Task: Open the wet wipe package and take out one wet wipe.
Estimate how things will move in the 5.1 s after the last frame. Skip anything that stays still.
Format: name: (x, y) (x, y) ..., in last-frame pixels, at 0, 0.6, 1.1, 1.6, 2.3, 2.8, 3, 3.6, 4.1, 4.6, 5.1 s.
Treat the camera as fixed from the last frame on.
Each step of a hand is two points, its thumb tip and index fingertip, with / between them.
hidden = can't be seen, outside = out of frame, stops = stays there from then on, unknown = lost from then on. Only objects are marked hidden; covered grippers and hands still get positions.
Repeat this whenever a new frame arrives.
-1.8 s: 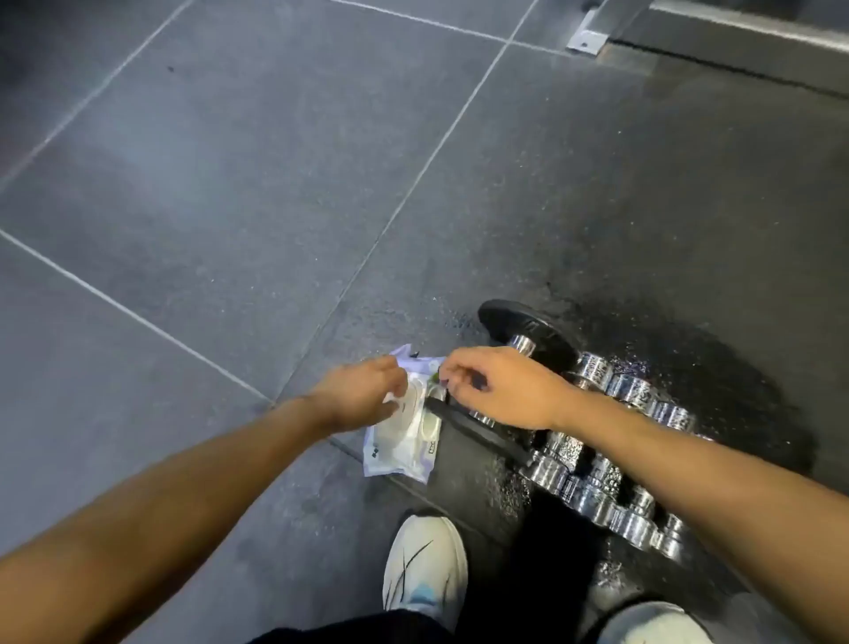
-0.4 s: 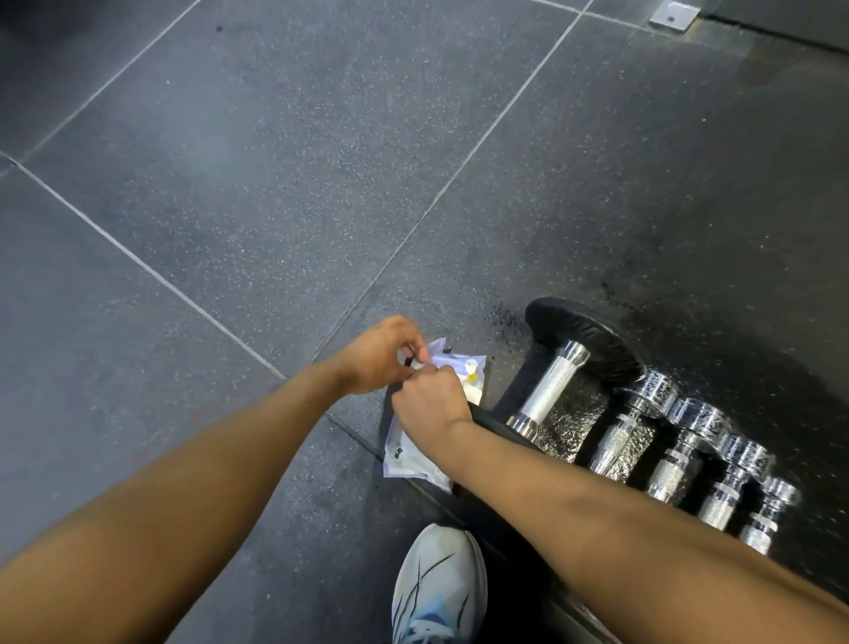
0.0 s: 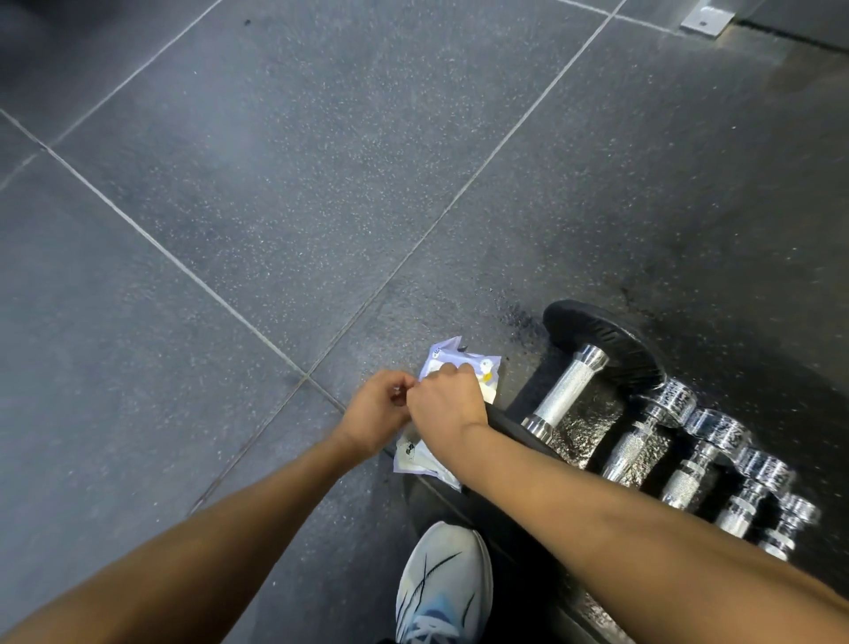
purple and white wet wipe package: (447, 414) (446, 415) (441, 412) (446, 392) stops
white wet wipe: hidden hidden hidden hidden (448, 372) (435, 384) (440, 381) (439, 382) (444, 377) (443, 368) (446, 369)
left hand: (409, 409)/(415, 403) (415, 414)/(418, 402) (428, 404)/(434, 396) (454, 382)/(447, 372) (436, 371)/(433, 375) (445, 392)/(438, 377) (458, 389)/(444, 370) (463, 388)/(440, 376) (460, 389)/(442, 371) (459, 382)/(449, 359) (463, 384)/(450, 360)
right hand: (428, 390)/(424, 385) (429, 387)/(424, 386) (443, 380)/(445, 372) (443, 377)/(462, 376) (462, 369)/(453, 352) (445, 373)/(448, 372) (458, 369)/(468, 375) (458, 375)/(464, 366) (453, 352)/(464, 348) (457, 370)/(473, 368) (459, 375)/(476, 371)

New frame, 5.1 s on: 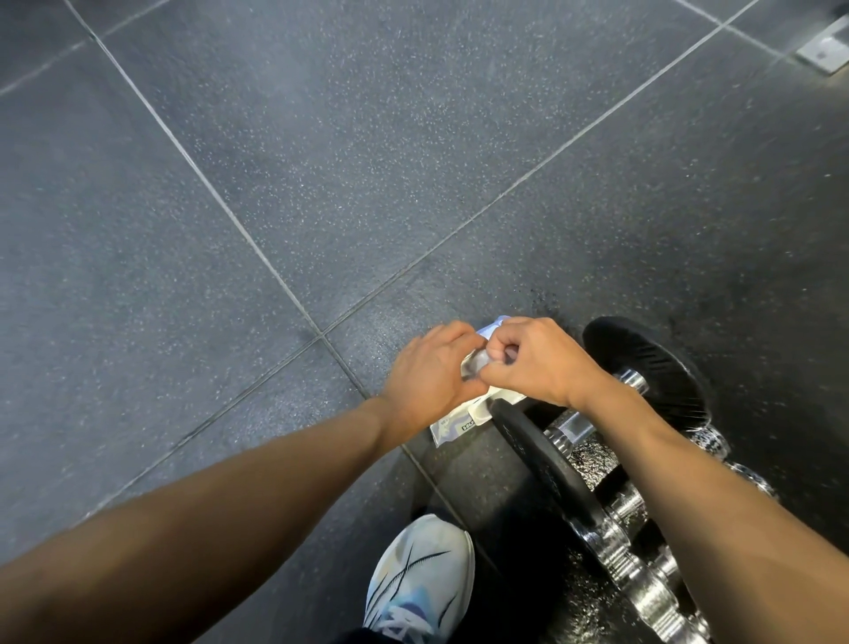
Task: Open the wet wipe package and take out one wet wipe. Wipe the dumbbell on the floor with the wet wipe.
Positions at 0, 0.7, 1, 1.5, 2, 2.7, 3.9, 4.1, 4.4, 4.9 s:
purple and white wet wipe package: (474, 381) (472, 379) (471, 383) (466, 384) (460, 384) (514, 386) stops
white wet wipe: (475, 361) (488, 363) (481, 361) (474, 354) (470, 319) (619, 319) (604, 405) (598, 404) (587, 395) (570, 433)
left hand: (488, 381)/(479, 353) (488, 353)/(484, 354) (475, 338)/(472, 344) (457, 325)/(460, 327) (440, 265)/(444, 276) (599, 222)/(601, 241) (575, 362)/(577, 345) (584, 374)/(586, 373) (578, 411)/(576, 414) (578, 402)/(585, 404)
right hand: (488, 371)/(508, 371) (487, 382)/(491, 344) (486, 380)/(491, 345) (493, 377)/(498, 350) (493, 376)/(496, 348) (677, 312)/(671, 323) (695, 439)/(710, 434) (618, 392)/(625, 411) (607, 360)/(588, 366) (538, 411)/(541, 414)

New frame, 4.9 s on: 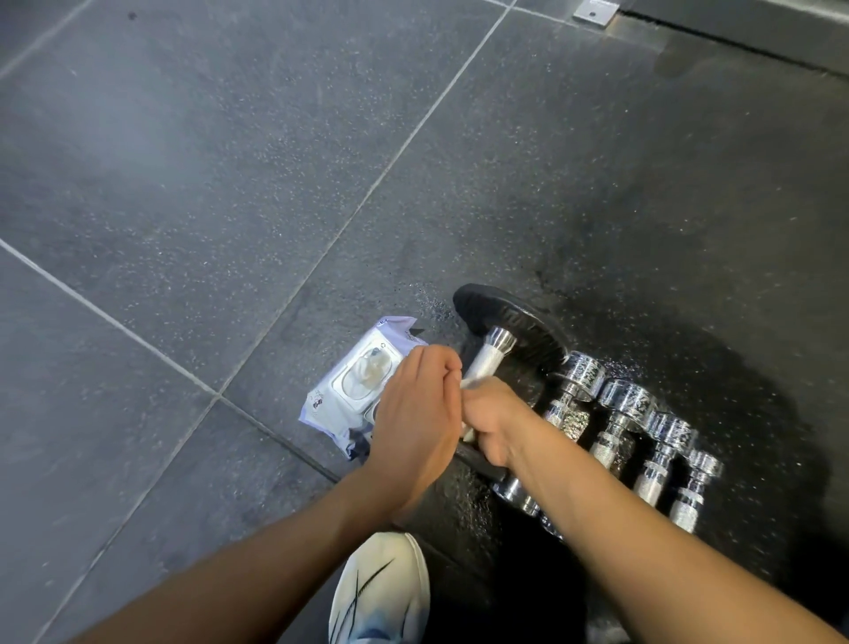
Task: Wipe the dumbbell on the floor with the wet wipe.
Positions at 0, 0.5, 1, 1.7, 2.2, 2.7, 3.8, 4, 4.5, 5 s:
white wet wipe: (467, 405) (467, 368) (456, 411) (457, 411) (465, 370) (489, 366) (468, 370) (468, 379) (470, 364) (467, 367)
left hand: (449, 375)/(456, 374) (433, 365)/(439, 373) (431, 364)/(439, 370) (432, 362)/(438, 372) (436, 364)/(442, 374) stops
right hand: (432, 395)/(438, 397) (470, 333)/(448, 340) (425, 405)/(441, 406) (418, 403)/(428, 402) (465, 338)/(450, 347) (501, 344)/(483, 349) (468, 389)/(461, 372) (463, 388)/(481, 374) (497, 350)/(481, 348) (478, 321)/(462, 341)

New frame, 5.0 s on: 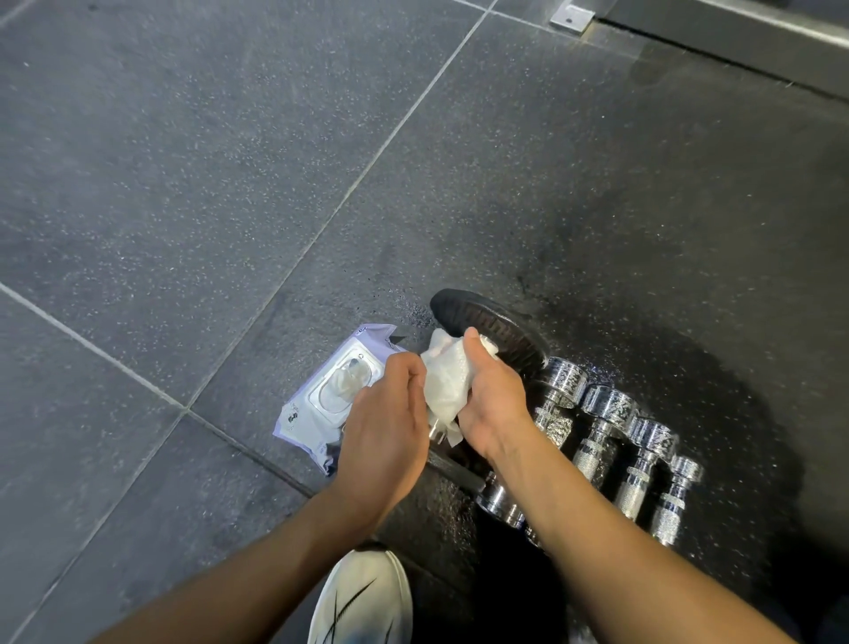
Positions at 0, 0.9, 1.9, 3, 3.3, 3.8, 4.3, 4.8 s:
white wet wipe: (448, 376) (450, 376) (450, 392) (440, 393) (459, 360) (446, 380) (441, 399) (460, 365)
left hand: (416, 376)/(425, 387) (422, 381)/(428, 390) (415, 379)/(423, 385) (405, 372)/(409, 381) (402, 370)/(406, 382) (409, 375)/(413, 386) stops
right hand: (459, 329)/(443, 349) (449, 340)/(473, 357) (412, 424)/(412, 410) (417, 389)/(432, 389) (462, 334)/(445, 341) (434, 365)/(431, 365) (408, 394)/(409, 394) (471, 344)/(452, 347)

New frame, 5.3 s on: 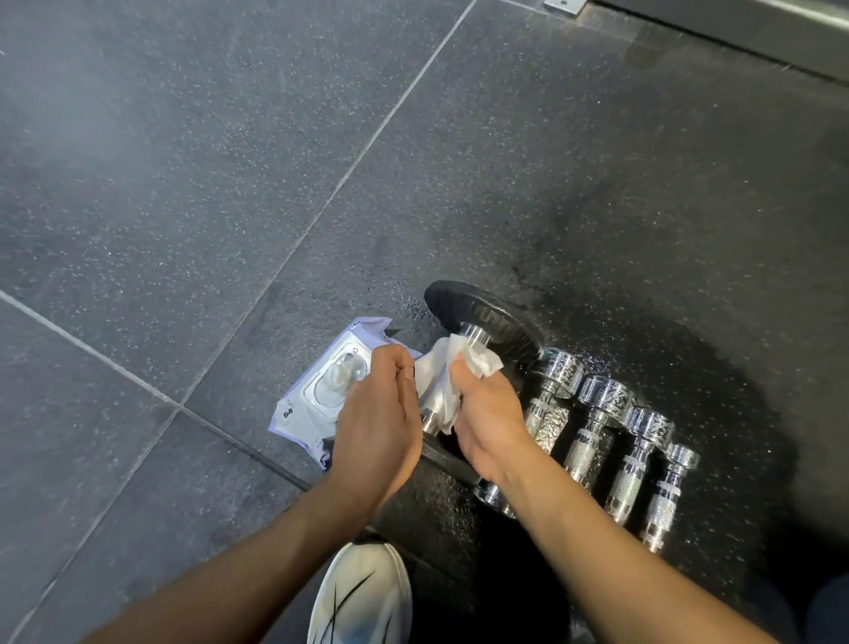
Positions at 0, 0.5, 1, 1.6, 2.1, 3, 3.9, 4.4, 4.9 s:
white wet wipe: (448, 372) (442, 373) (442, 396) (444, 411) (452, 418) (443, 357) (447, 360) (452, 361) (446, 396)
right hand: (452, 362)/(444, 357) (426, 350)/(414, 361) (419, 385)/(415, 379) (400, 412)/(425, 419) (430, 401)/(438, 414) (438, 353)/(441, 334) (449, 357)/(452, 344) (443, 343)/(446, 348) (424, 389)/(410, 389)

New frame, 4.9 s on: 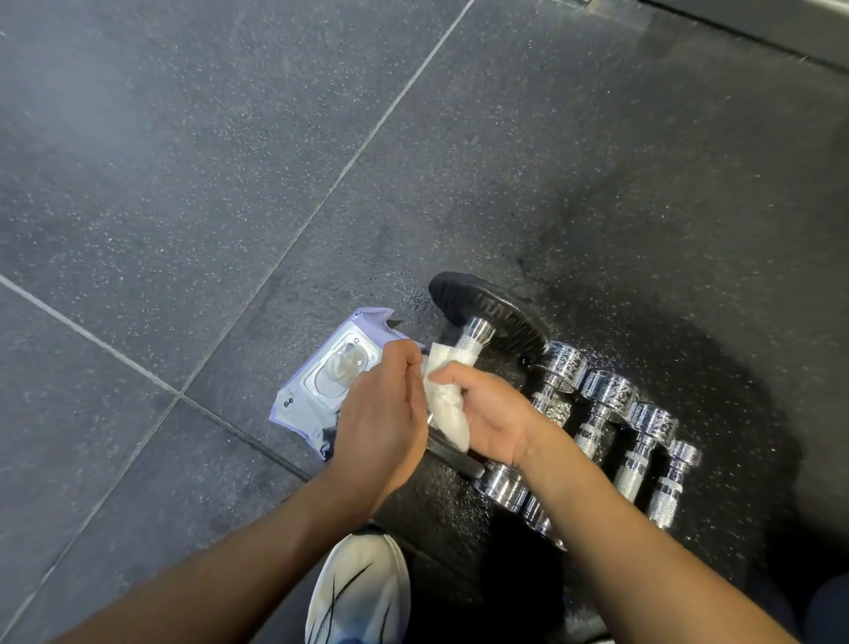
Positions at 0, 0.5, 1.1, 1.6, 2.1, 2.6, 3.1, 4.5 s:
white wet wipe: (448, 388) (442, 379) (442, 398) (443, 397) (443, 399) (444, 402) (444, 408) (460, 416)
right hand: (426, 381)/(411, 380) (421, 365)/(413, 362) (419, 413)/(418, 392) (443, 414)/(422, 393) (416, 407)/(422, 395) (420, 399)/(405, 385) (417, 413)/(420, 403) (427, 427)/(465, 389)

